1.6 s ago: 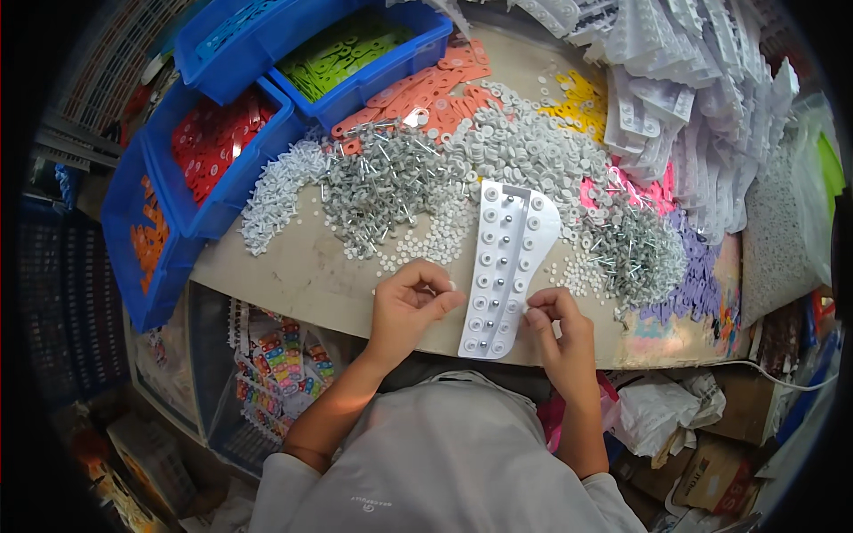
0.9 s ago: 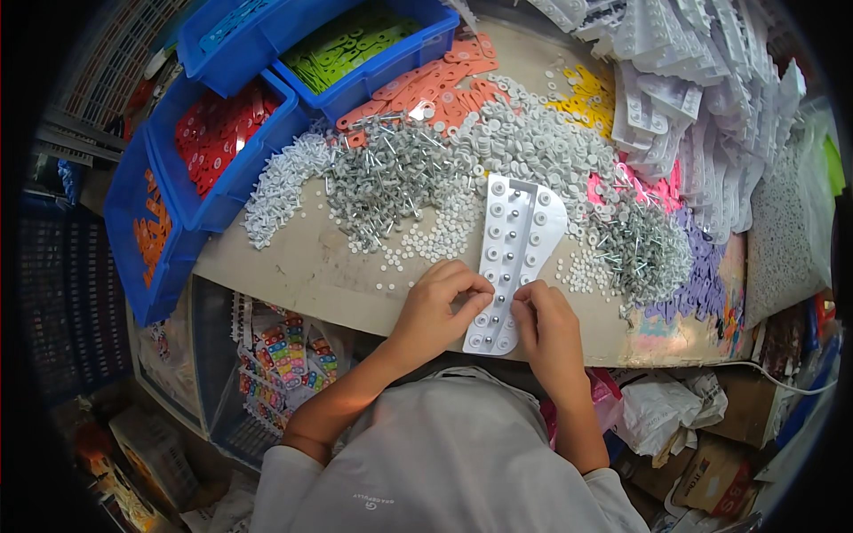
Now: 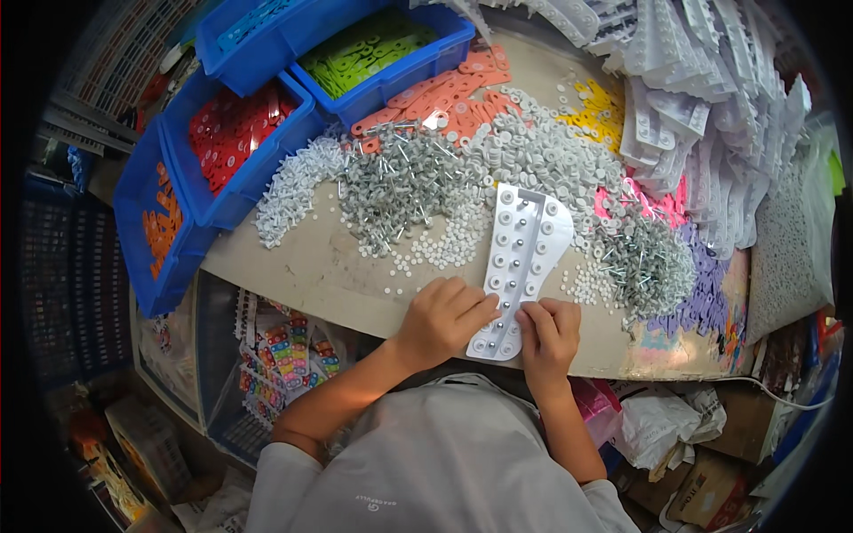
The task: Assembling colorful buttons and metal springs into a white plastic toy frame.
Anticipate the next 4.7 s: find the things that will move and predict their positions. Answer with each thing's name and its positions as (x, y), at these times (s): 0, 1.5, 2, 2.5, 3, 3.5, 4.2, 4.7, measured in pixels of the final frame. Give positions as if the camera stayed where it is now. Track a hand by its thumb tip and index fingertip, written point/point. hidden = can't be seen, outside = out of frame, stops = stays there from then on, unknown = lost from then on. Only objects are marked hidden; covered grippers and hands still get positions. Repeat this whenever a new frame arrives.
left hand: (490, 310)/(490, 300) (421, 287)/(425, 283) (417, 299)/(420, 289) (419, 289)/(414, 284) (485, 328)/(487, 321) (487, 331)/(482, 323) (482, 188)/(479, 180) (484, 340)/(483, 332)
right hand: (522, 312)/(528, 307) (547, 322)/(546, 314) (517, 332)/(522, 325) (520, 330)/(527, 330) (562, 308)/(565, 302) (591, 253)/(594, 243) (560, 327)/(564, 323) (513, 352)/(517, 345)

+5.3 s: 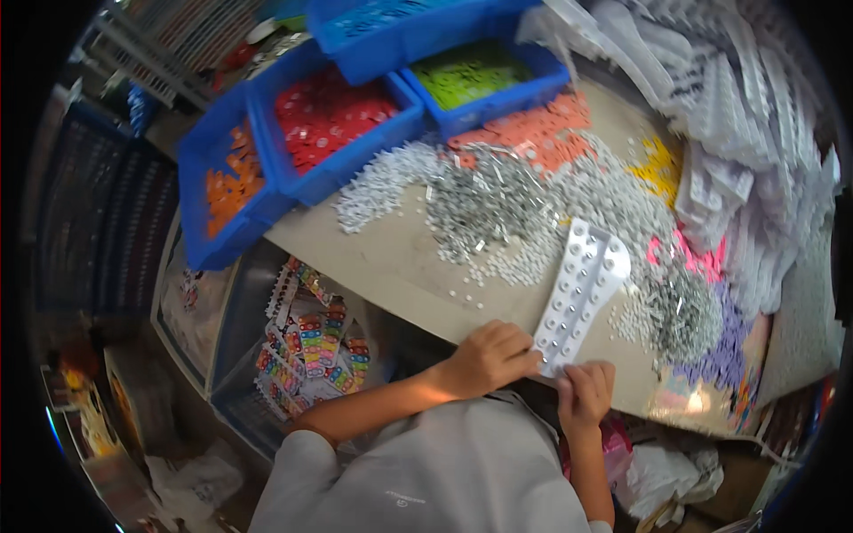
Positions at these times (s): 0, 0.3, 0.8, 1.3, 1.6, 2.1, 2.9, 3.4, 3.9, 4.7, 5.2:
orange xylophone bar: hidden hidden hidden hidden hidden (297, 171) (508, 302) (553, 236) (592, 237) stops
red xylophone bar: hidden hidden hidden hidden (320, 144) (620, 282) (590, 266) (583, 260) (587, 259) stops
left hand: (531, 369)/(537, 353) (473, 292)/(471, 275) (469, 277)/(467, 269) (247, 155)/(243, 148) (263, 173)/(252, 168) (303, 191)/(285, 207) (513, 310)/(513, 305) (550, 236)/(549, 230) (592, 232)/(589, 227) outside (390, 36)/(387, 33)
right hand: (562, 374)/(566, 371) (518, 290)/(516, 286) (331, 147)/(346, 135) (342, 133)/(352, 125) (344, 148)/(359, 144) (619, 290)/(623, 294) (600, 273)/(606, 268) (584, 258)/(603, 243) (587, 258)/(626, 234) (593, 254)/(619, 232) (485, 94)/(479, 86)

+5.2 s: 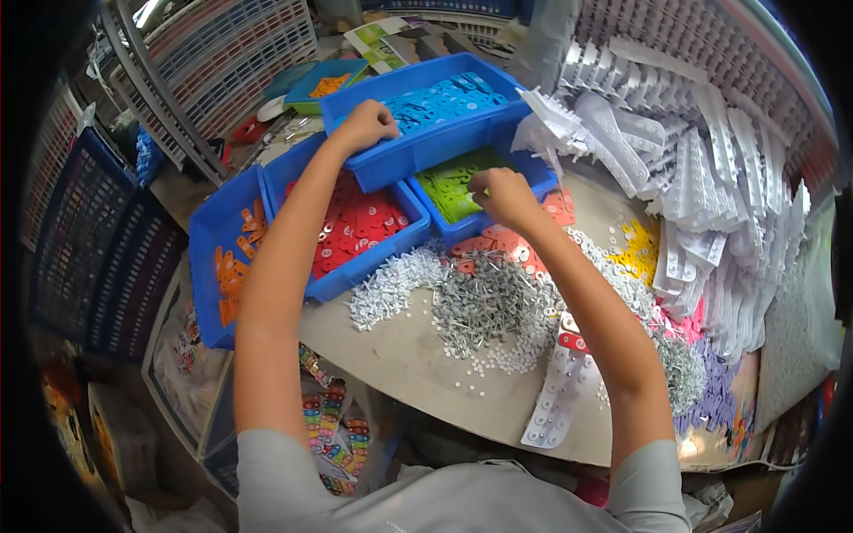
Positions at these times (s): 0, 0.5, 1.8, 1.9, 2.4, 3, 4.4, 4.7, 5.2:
blue xylophone bar: hidden hidden (544, 357) (546, 353) (577, 357) stops
salmon xylophone bar: hidden hidden hidden hidden hidden hidden (546, 308) (533, 397) (539, 395)
yellow xylophone bar: hidden hidden hidden hidden hidden hidden (632, 312) (608, 399) (595, 419)
left hand: (393, 137)/(390, 134) (388, 112)/(390, 109) (520, 356)/(520, 355) (526, 350)/(525, 346) (562, 356)/(556, 348) (526, 240)/(536, 233) (554, 302)/(554, 288) (531, 377)/(534, 379) (534, 392)/(535, 386)
right hand: (479, 198)/(473, 190) (485, 191)/(480, 188) (570, 373)/(574, 370) (567, 374)/(574, 369) (561, 374)/(591, 348) (569, 372)/(587, 350) (635, 317)/(631, 312) (614, 407)/(607, 395) (604, 422)/(606, 420)

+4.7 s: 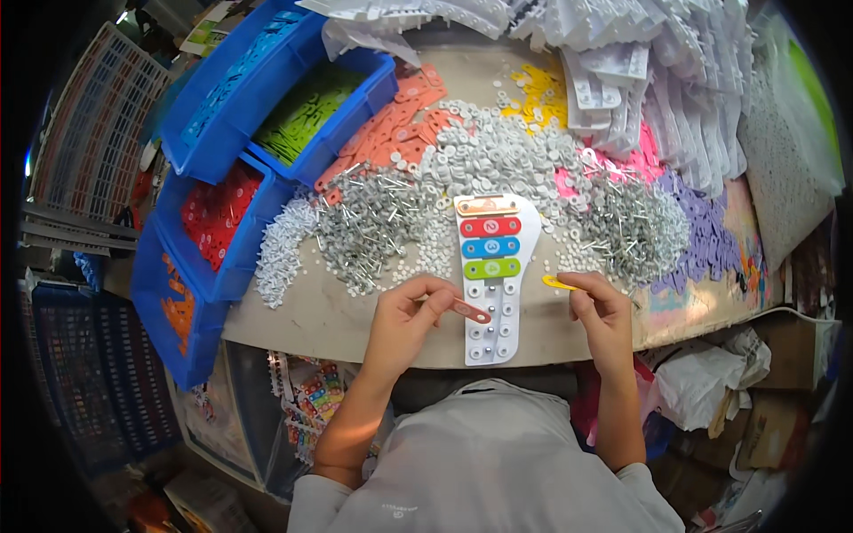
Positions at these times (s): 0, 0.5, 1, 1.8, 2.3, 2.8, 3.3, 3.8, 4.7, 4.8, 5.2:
salmon xylophone bar: (465, 309) (478, 302) (492, 289) (472, 285) (492, 289) stops
yellow xylophone bar: (561, 284) (564, 305) (548, 309) (524, 320) (525, 322) (518, 324) (489, 314) stops
left hand: (446, 289)/(455, 288) (463, 303)/(465, 294) (480, 290)/(476, 286) (469, 284)/(477, 276) (490, 297)/(492, 288) (487, 276)/(481, 260) (479, 313)/(455, 273) (463, 320)/(439, 288) (451, 305)/(450, 304) (460, 305)/(456, 303) (464, 303)/(458, 300)
right hand: (573, 291)/(559, 278) (576, 307)/(578, 304) (565, 312)/(570, 313) (539, 322)/(540, 321) (539, 323)/(541, 316) (537, 322)/(536, 317) (509, 310)/(513, 310) (543, 298)/(552, 308) (639, 154)/(645, 155) (646, 147)/(652, 153) (710, 135)/(711, 135)

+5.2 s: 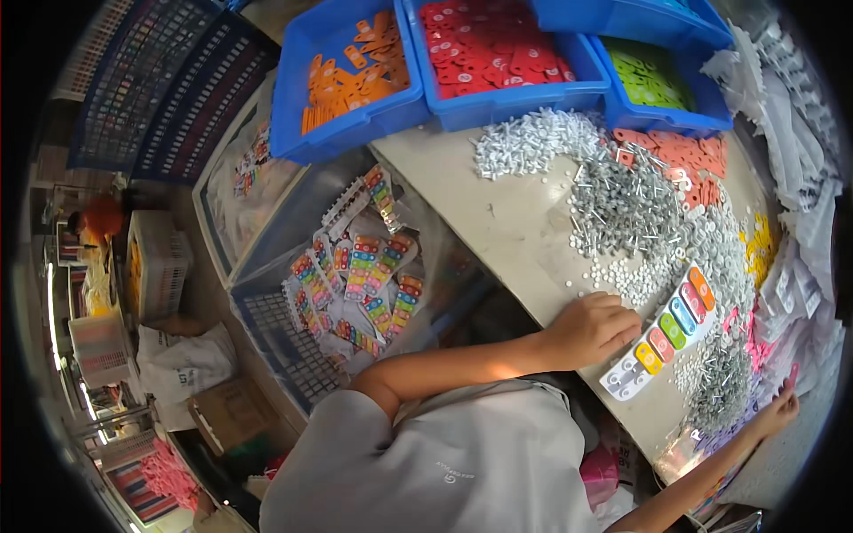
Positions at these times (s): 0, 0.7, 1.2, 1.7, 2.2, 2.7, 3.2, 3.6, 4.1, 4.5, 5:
pink xylophone bar: (792, 380) (702, 402) (685, 402) (654, 396) (628, 398) (632, 375) stops
purple xylophone bar: hidden hidden hidden hidden hidden hidden hidden hidden hidden (717, 457) (624, 393)
left hand: (633, 332)/(632, 326) (610, 482)/outside (591, 481)/outside (630, 347)/(638, 353) (605, 389)/(604, 384) (614, 358)/(609, 346) (608, 347)/(603, 338) (582, 284)/(572, 300) (588, 288)/(576, 298) (583, 288)/(574, 297) (598, 361)/(616, 334)
right hand: (788, 386)/(787, 387) (704, 415)/(706, 406) (689, 414)/(691, 407) (662, 407)/(664, 400) (625, 403)/(630, 406) (629, 382)/(632, 385) (649, 395)/(645, 404) (717, 456)/(725, 454) (714, 443)/(712, 448) (722, 452)/(721, 450) (619, 406)/(623, 398)

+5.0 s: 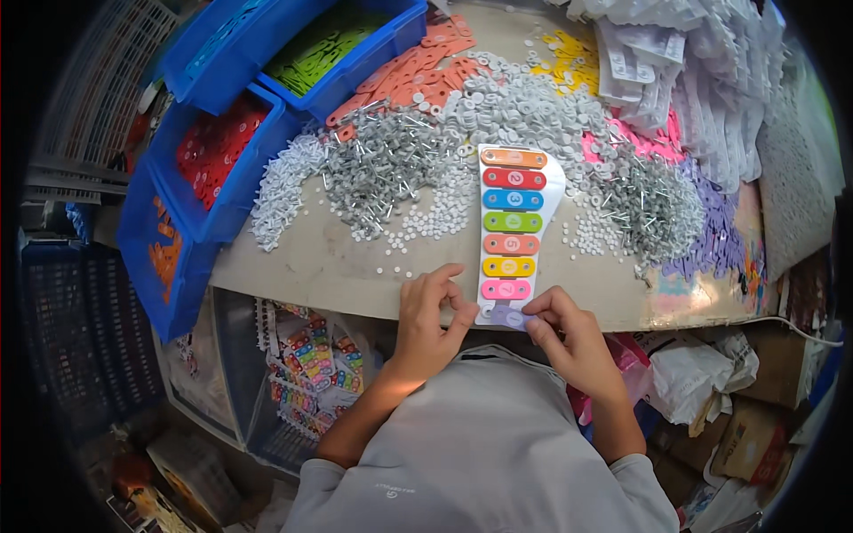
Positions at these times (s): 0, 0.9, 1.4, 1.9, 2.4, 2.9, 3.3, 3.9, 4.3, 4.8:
small white plastic pin: hidden hidden hidden (312, 230) (382, 235) (408, 226) (485, 154) hidden hidden hidden
small white plastic pin: hidden hidden hidden hidden hidden (685, 244) (548, 160) hidden hidden hidden
left hand: (472, 305)/(461, 272) (321, 231)/(320, 227) (300, 206)/(294, 209) (314, 226)/(323, 219) (384, 240)/(381, 227) (404, 229)/(402, 218) (477, 155)/(483, 156) (497, 156)/(480, 150) (509, 154)/(489, 161) (497, 155)/(476, 157)
right hand: (530, 324)/(529, 314) (551, 290)/(559, 300) (570, 285)/(572, 287) (664, 268)/(667, 265) (656, 259)/(659, 258) (685, 242)/(682, 243) (559, 159)/(555, 163) (540, 160)/(554, 167) stops

